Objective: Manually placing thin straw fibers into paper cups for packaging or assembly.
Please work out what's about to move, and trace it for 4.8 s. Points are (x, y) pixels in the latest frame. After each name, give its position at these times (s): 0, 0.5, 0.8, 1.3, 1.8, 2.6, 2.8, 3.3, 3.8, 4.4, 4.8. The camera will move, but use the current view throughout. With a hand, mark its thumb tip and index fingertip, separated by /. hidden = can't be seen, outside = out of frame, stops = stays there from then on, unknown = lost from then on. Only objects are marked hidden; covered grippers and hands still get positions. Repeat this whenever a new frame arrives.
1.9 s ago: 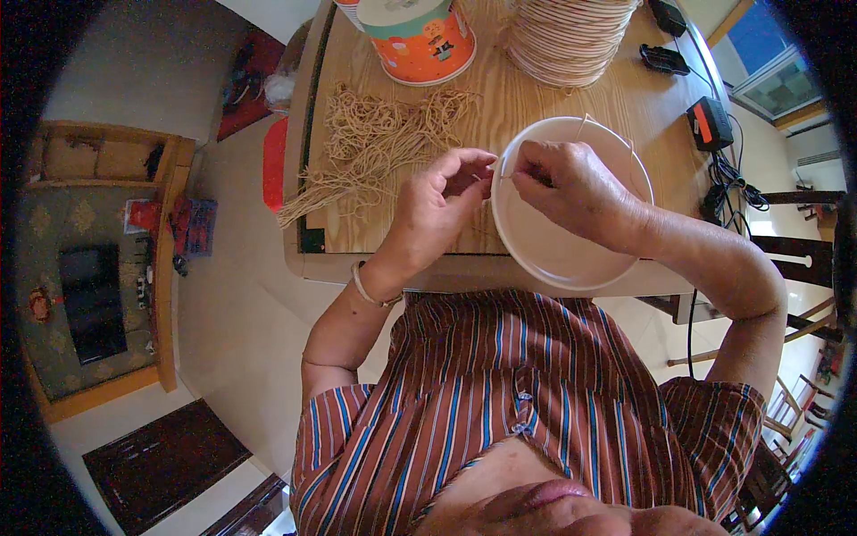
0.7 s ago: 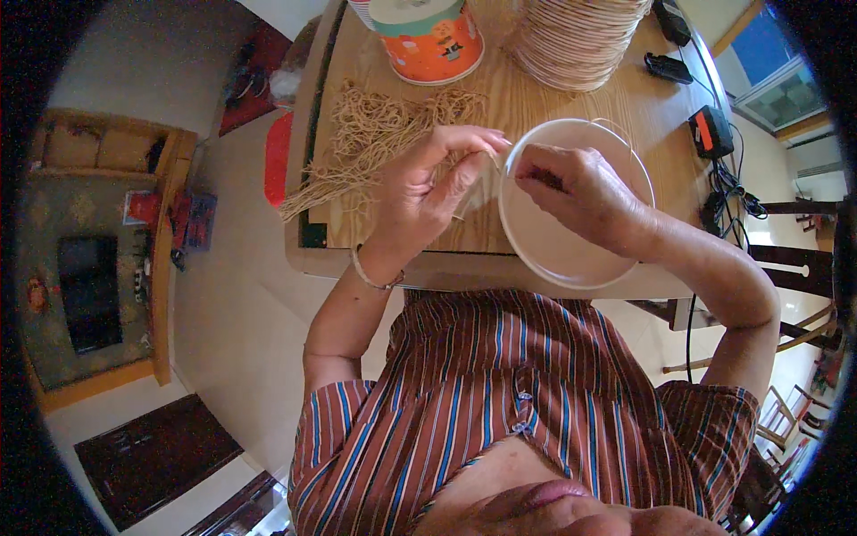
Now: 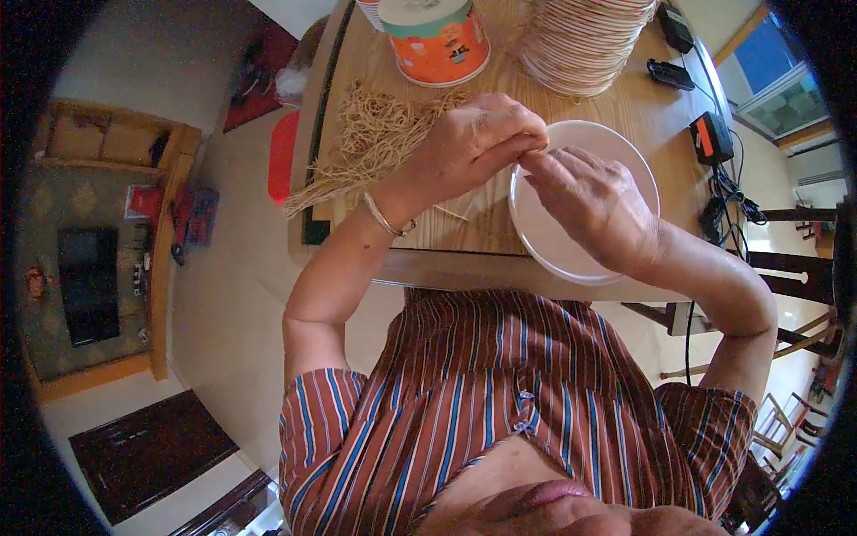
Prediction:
orange paper cup with white interior and twine handle: (584, 202) (577, 211) (570, 215) (566, 218) (587, 210) (592, 217) (592, 218) (593, 217) (593, 216) stops
thin tan twine strand: (544, 150) (554, 146) (557, 161) (562, 188) (566, 215) (568, 212) (572, 220) (534, 170) (533, 167) (531, 159) (533, 157)
left hand: (530, 141)/(534, 134) (539, 141)/(541, 134) (548, 145)/(552, 137) (543, 139)/(551, 138) (523, 188)/(534, 170) (528, 197)/(527, 187) (522, 186)/(519, 178) (521, 176)/(521, 164) (524, 171)/(523, 163) (534, 163)/(527, 157) (535, 162)/(527, 154)
right hand: (545, 196)/(530, 160) (542, 197)/(526, 170) (540, 193)/(528, 166) (545, 179)/(542, 162) (531, 170)/(542, 188) (537, 179)/(538, 185) (535, 179)/(538, 182) (543, 178)/(549, 169) (547, 174)/(548, 158) (550, 173)/(540, 154) (551, 163)/(545, 150)

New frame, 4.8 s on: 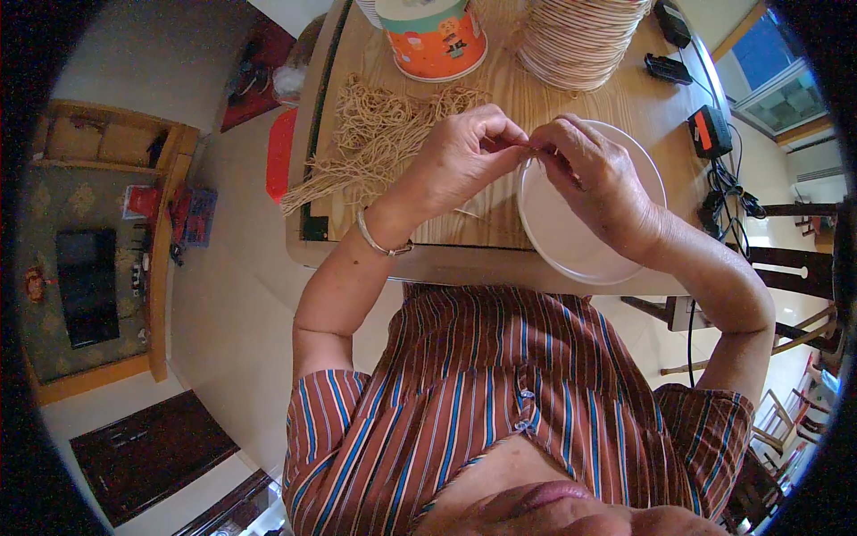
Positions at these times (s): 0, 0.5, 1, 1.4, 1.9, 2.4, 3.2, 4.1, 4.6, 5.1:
thin tan twine strand: (530, 150) (535, 150) (578, 211) (577, 203) (533, 160) (528, 159) (528, 159) (557, 187) (532, 161) (533, 157)
right hand: (549, 156)/(543, 143) (548, 153)/(551, 147) (543, 157)/(543, 167) (541, 159)/(536, 168) (539, 175)/(532, 166) (536, 165)/(530, 157) (534, 155)/(536, 161) (541, 146)/(535, 165) (540, 164)/(539, 154) (538, 151)/(544, 149)

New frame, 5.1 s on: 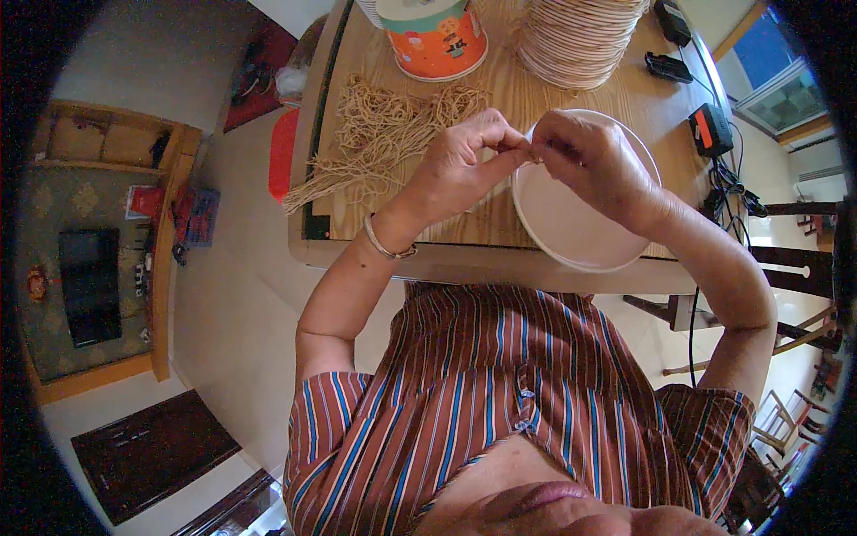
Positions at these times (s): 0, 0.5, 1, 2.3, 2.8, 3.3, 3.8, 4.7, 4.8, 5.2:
orange paper cup with white interior and twine handle: (587, 190) (587, 185) (589, 182) (592, 186) (600, 193) (594, 192) (589, 200) (540, 146) (535, 129) (513, 103)
thin tan twine strand: (533, 154) (537, 151) (532, 154) (523, 142) (573, 134) (592, 93) (516, 175) (633, 149) (633, 130) (607, 118)
left hand: (525, 159)/(527, 151) (521, 161)/(521, 153) (509, 158)/(506, 151) (524, 168)/(520, 157) (528, 179)/(519, 169) (526, 164)/(516, 165) (513, 149)/(512, 144) (457, 133)/(454, 116) (445, 121)/(445, 105) (423, 95)/(417, 73)
right hand: (538, 149)/(544, 146) (547, 136)/(553, 132) (551, 153)/(559, 152) (527, 134)/(524, 116) (568, 112)/(565, 97) (613, 86)/(614, 89) (598, 134)/(591, 130) (644, 145)/(643, 151) (631, 138)/(628, 146) (647, 95)/(649, 102)

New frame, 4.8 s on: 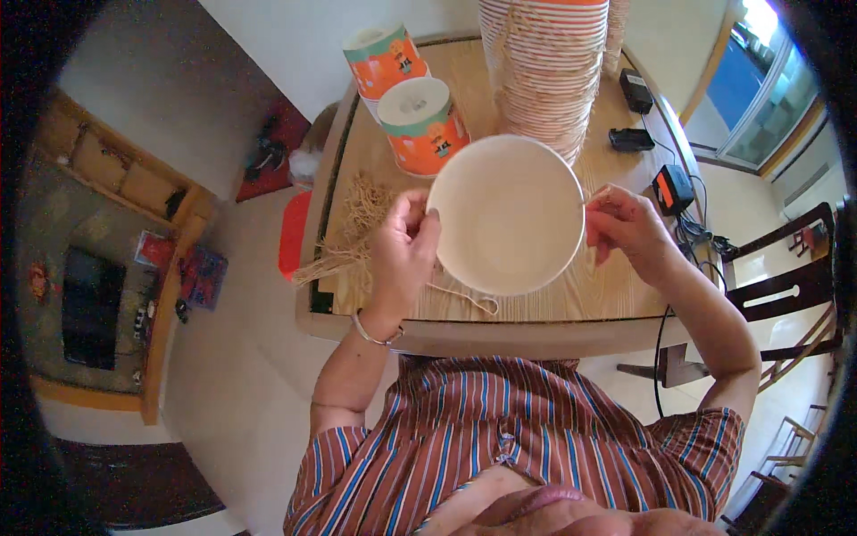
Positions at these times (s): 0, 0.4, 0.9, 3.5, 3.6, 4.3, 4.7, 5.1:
orange paper cup with white interior and twine handle: (506, 214) (489, 195) (500, 184) outside outside outside outside outside
thin tan twine strand: (587, 204) (563, 197) hidden hidden hidden hidden hidden hidden
left hand: (435, 211)/(435, 198) (418, 190)/(413, 172) (432, 184)/(420, 156) outside outside outside outside outside
right hand: (587, 211)/(587, 218) (594, 171)/(599, 176) (567, 188)/(571, 194) outside outside outside outside outside

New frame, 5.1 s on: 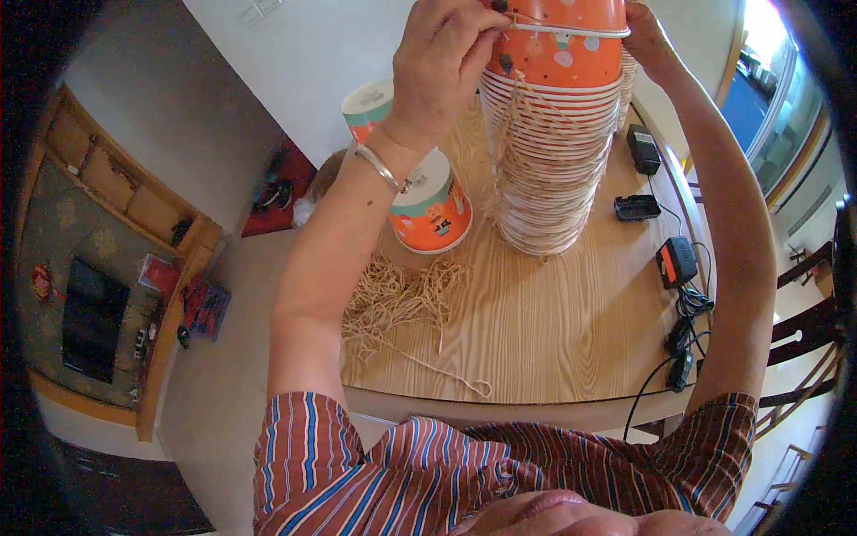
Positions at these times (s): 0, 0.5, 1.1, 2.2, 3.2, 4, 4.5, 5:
orange paper cup with white interior and twine handle: (556, 29) (556, 25) (546, 29) (550, 32) (548, 51) stops
orange paper cup with green base band: (430, 205) (430, 205) (430, 205) (430, 205) (430, 205) (430, 205) (426, 211) (403, 200)
short stack of orange paper cups: (437, 249) (437, 249) (437, 249) (437, 249) (437, 249) (437, 249) (441, 248) (439, 228)
left hand: (490, 31)/(498, 16) (490, 62)/(504, 49) (484, 69)/(498, 54) (482, 81)/(501, 65) (500, 153)/(524, 141) (390, 187)/(386, 169) (450, 196)/(407, 160) (394, 170)/(380, 158)
right hand: (591, 17)/(582, 7) (587, 23)/(575, 13) (584, 32)/(574, 22) (585, 32)/(572, 22) (631, 62)/(623, 50) (600, 113)/(575, 90) (571, 275)/(566, 262) (471, 271)/(470, 275)

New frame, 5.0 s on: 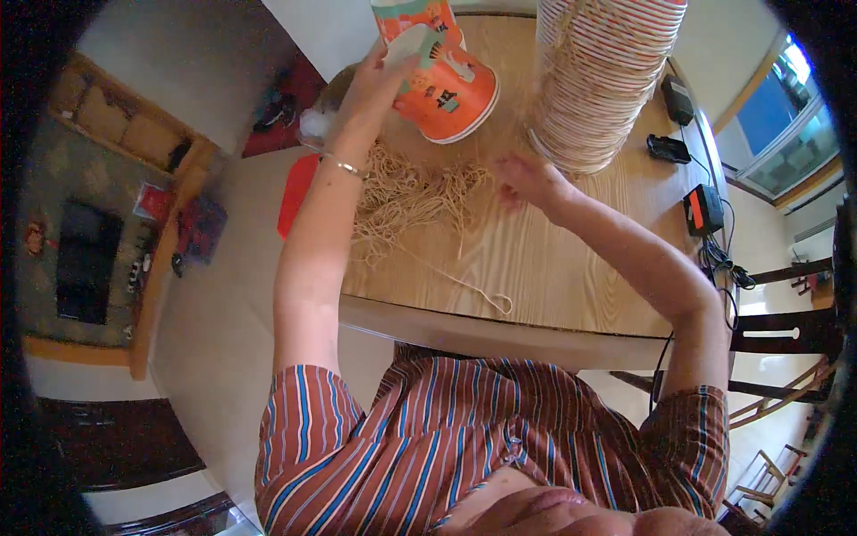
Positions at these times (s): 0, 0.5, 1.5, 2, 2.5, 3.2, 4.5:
orange paper cup with green base band: (441, 86) (410, 91) (281, 102) (309, 125) (394, 154) (589, 235) (554, 270)
short stack of orange paper cups: (469, 126) (454, 116) (433, 89) (444, 93) (444, 104) (445, 131) (445, 131)
thin tan twine strand with looped end: (463, 283) (463, 283) (463, 283) (463, 283) (463, 283) (474, 248) (486, 202)
left hand: (422, 60)/(403, 49) (356, 71)/(365, 68) (223, 118)/(243, 104) (233, 150)/(269, 112) (316, 181)/(357, 142) (447, 280)/(449, 267) (474, 207)/(472, 193)
right hand: (496, 177)/(494, 182) (454, 124)/(446, 130) (477, 116)/(468, 118) (477, 123)/(469, 122) (477, 111)/(465, 108) (590, 171)/(585, 157) (494, 159)/(465, 185)

